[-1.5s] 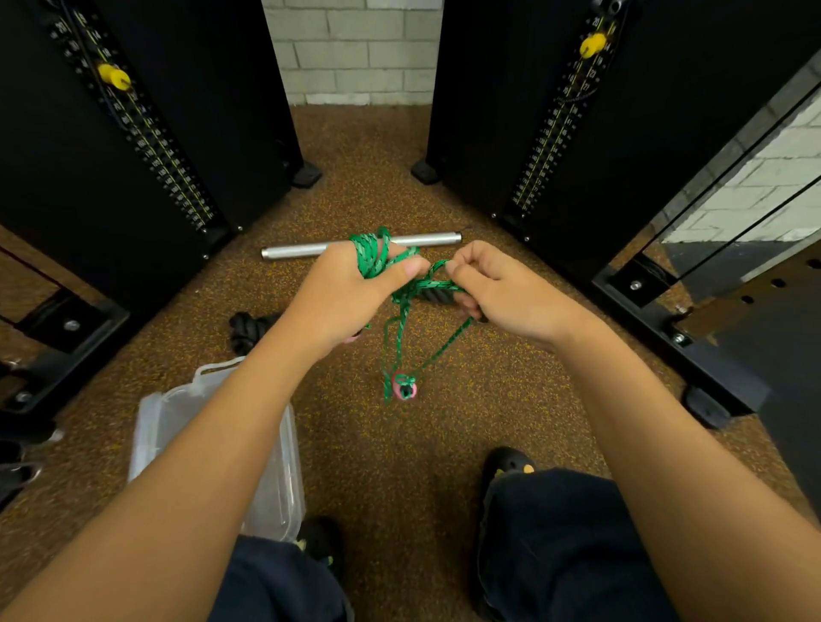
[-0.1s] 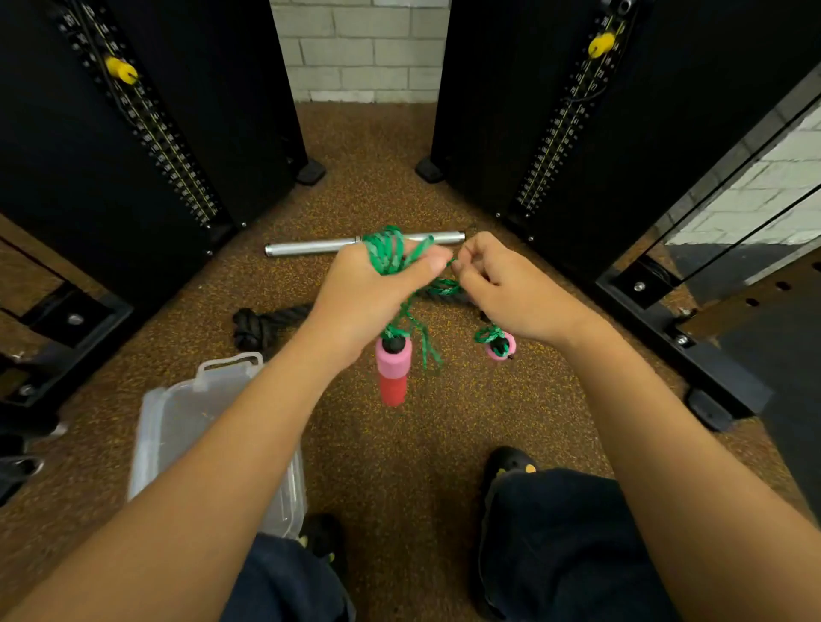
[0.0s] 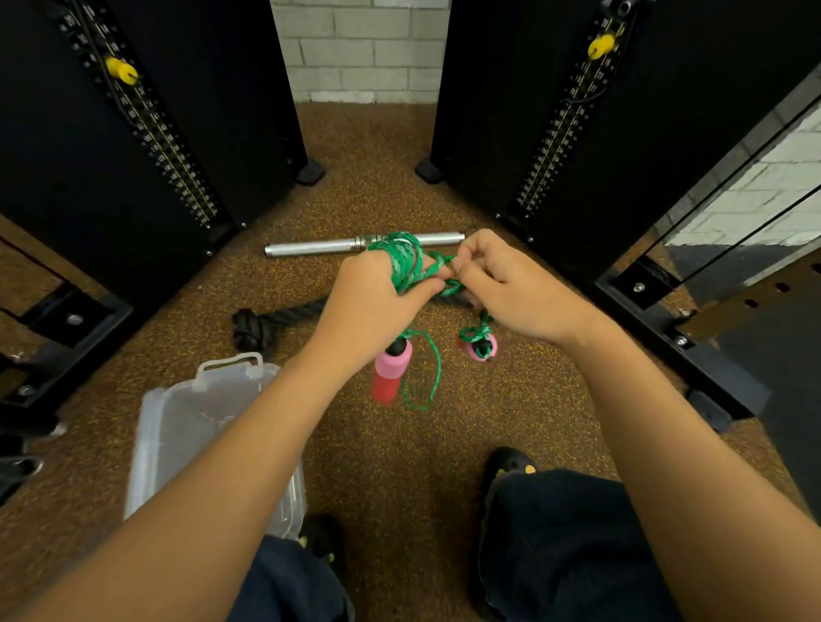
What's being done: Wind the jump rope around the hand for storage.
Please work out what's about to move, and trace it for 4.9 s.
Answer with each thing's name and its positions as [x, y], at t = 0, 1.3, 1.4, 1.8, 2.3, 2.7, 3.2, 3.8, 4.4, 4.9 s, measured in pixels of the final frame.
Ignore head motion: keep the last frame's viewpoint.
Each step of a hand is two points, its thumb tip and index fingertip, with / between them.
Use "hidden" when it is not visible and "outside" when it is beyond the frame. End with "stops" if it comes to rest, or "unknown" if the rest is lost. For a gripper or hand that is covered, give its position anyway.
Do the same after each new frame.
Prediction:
green jump rope with pink and red handles: [413, 285] [392, 288] [392, 281] [403, 285] [419, 294] [390, 301] [398, 331] [373, 299] [385, 324] [384, 306]
left hand: [443, 280]/[447, 264] [383, 205]/[401, 211] [385, 205]/[403, 212] [412, 225]/[424, 245] [450, 315]/[418, 318] [400, 311]/[371, 324] [426, 303]/[410, 317] [376, 241]/[394, 263] [415, 262]/[410, 282] [405, 231]/[459, 243]
right hand: [447, 259]/[451, 271] [457, 281]/[430, 278] [449, 300]/[431, 274] [417, 316]/[430, 287] [452, 243]/[461, 245] [530, 179]/[543, 171] [456, 327]/[466, 273] [474, 324]/[481, 321] [424, 308]/[393, 260] [432, 252]/[430, 273]

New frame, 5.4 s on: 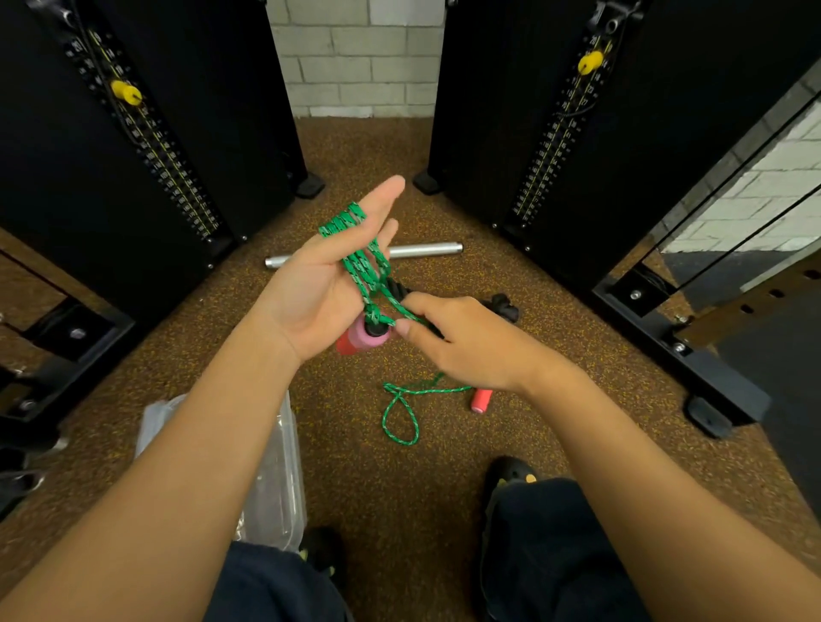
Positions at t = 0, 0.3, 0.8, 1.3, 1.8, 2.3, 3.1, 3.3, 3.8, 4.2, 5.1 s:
green jump rope with pink and red handles: [372, 289] [397, 320] [387, 290] [369, 278] [403, 310] [398, 323] [394, 282] [409, 317] [412, 330] [402, 313] [410, 319]
left hand: [382, 224]/[404, 186] [428, 272]/[434, 325] [369, 200]/[392, 219] [362, 222]/[385, 197] [416, 251]/[462, 238] [416, 258]/[473, 250] [423, 274]/[443, 289] [442, 258]/[439, 331] [441, 253]/[467, 275] [423, 244]/[463, 253] [431, 229]/[448, 322]
right hand: [391, 323]/[400, 334] [406, 308]/[428, 305] [433, 267]/[434, 297] [394, 318]/[394, 326] [421, 282]/[406, 279] [402, 284]/[384, 240] [415, 316]/[415, 321] [436, 296]/[434, 295] [422, 262]/[399, 277] [411, 287]/[379, 281] [418, 298]/[463, 294]

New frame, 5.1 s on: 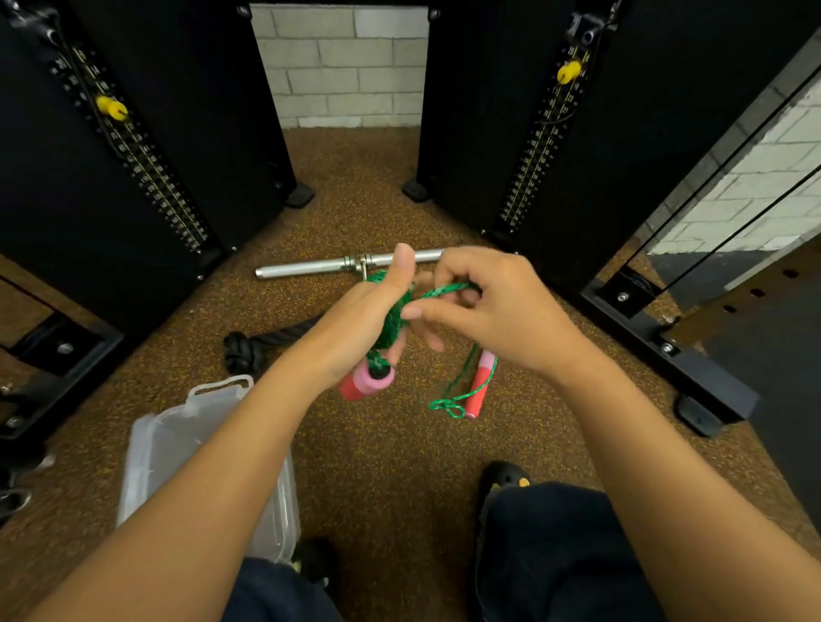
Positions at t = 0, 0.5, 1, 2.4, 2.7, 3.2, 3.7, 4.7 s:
green jump rope with pink and red handles: [391, 327] [385, 308] [380, 291] [406, 322] [411, 335] [398, 325] [381, 298] [409, 346]
left hand: [409, 239]/[432, 329] [397, 226]/[457, 230] [417, 271]/[429, 252] [435, 266]/[442, 344] [455, 270]/[425, 350] [428, 268]/[407, 327] [366, 224]/[399, 236] [442, 276]/[468, 341]
right hand: [398, 307]/[443, 302] [422, 280]/[418, 313] [392, 331]/[397, 336] [410, 320]/[417, 318] [426, 301]/[428, 291] [433, 313]/[415, 273] [401, 316]/[398, 326] [409, 309]/[417, 282]

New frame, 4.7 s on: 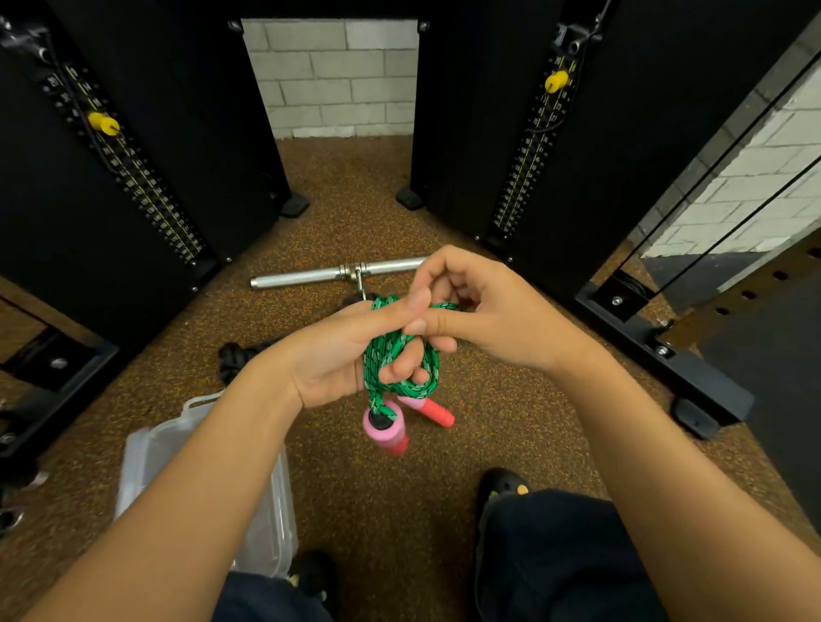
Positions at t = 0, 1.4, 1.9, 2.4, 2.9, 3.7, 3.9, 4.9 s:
green jump rope with pink and red handles: [398, 359] [407, 328] [336, 307] [391, 349] [395, 346] [394, 337] [408, 364] [385, 360]
left hand: [428, 289]/[457, 352] [428, 278]/[464, 255] [345, 247]/[356, 218] [425, 298]/[434, 339] [393, 261]/[403, 312] [420, 282]/[432, 331] [444, 316]/[436, 383] [435, 355]/[447, 362]
right hand: [396, 322]/[405, 294] [398, 291]/[378, 307] [378, 356]/[385, 361] [397, 335]/[410, 326] [414, 295]/[420, 329] [405, 349]/[416, 340] [423, 344]/[440, 330] [397, 321]/[380, 307]

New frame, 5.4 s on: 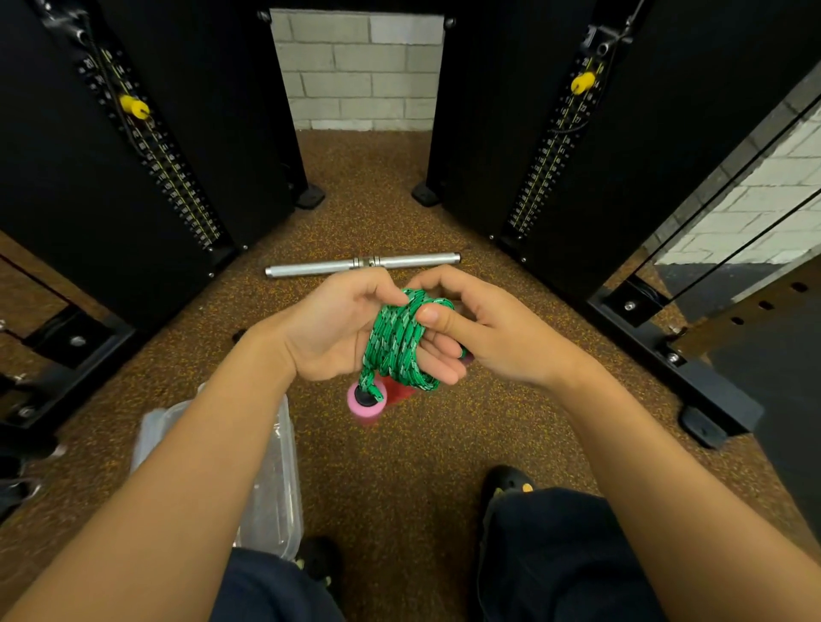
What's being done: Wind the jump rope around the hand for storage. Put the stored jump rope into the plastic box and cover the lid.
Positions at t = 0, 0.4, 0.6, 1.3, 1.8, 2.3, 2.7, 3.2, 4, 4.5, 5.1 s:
green jump rope with pink and red handles: [398, 346] [409, 343] [415, 334] [420, 311] [395, 309] [176, 360] [124, 420] [34, 510] [215, 465] [233, 469] [227, 461]
left hand: [414, 310]/[458, 357] [427, 293]/[453, 331] [433, 270]/[453, 319] [407, 231]/[393, 271] [381, 265]/[394, 260] [282, 401]/[291, 357] [254, 431]/[255, 398] [168, 501]/[162, 455] [250, 478]/[248, 479] [253, 487]/[227, 485] [240, 513]/[219, 481]
right hand: [413, 308]/[399, 296] [423, 293]/[408, 282] [425, 286]/[412, 273] [413, 277]/[420, 259] [408, 245]/[415, 237] [182, 235]/[204, 237] [116, 287]/[126, 270] [51, 386]/[57, 377] [225, 423]/[240, 422] [243, 433]/[256, 425] [252, 466]/[264, 445]

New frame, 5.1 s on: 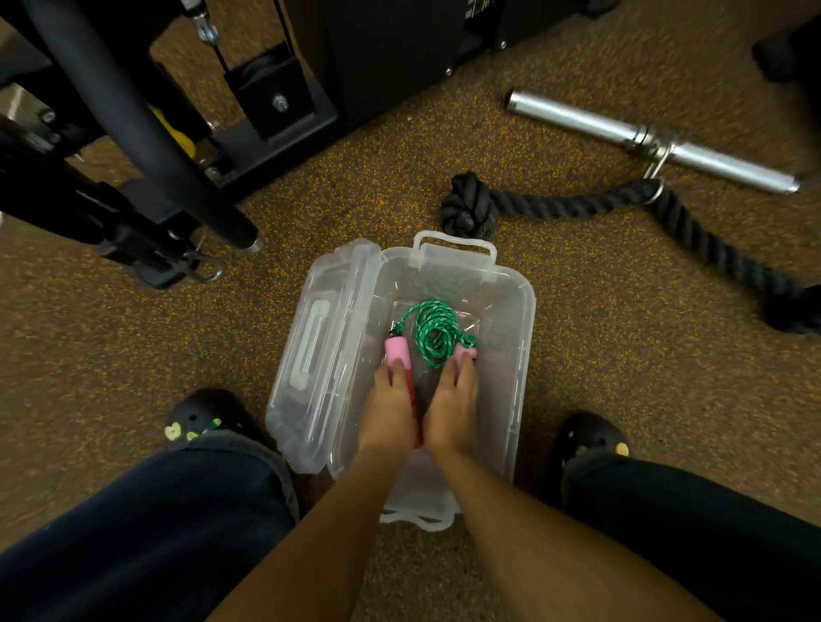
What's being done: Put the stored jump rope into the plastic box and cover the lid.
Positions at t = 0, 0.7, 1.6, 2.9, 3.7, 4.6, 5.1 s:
green jump rope with pink and red handles: [432, 346] [439, 401] [439, 401] [439, 401] [440, 411] [431, 389] [431, 389]
clear plastic box: [439, 382] [439, 382] [439, 382] [434, 389] [437, 402] [432, 376] [429, 376]
clear plastic lid with handle: [321, 349] [323, 342] [350, 361] [434, 376] [433, 391] [432, 367] [429, 366]
left hand: [411, 400]/[394, 352] [270, 376]/[282, 354] [289, 374]/[266, 346] [355, 381]/[344, 382] [308, 389]/[259, 385] [328, 342]/[290, 332] [327, 362]/[280, 356]
right hand: [443, 358]/[456, 336] [313, 345]/[358, 334] [400, 392]/[428, 362] [501, 412]/[488, 411] [509, 364]/[522, 373] [542, 358]/[575, 354] [532, 363]/[562, 359]

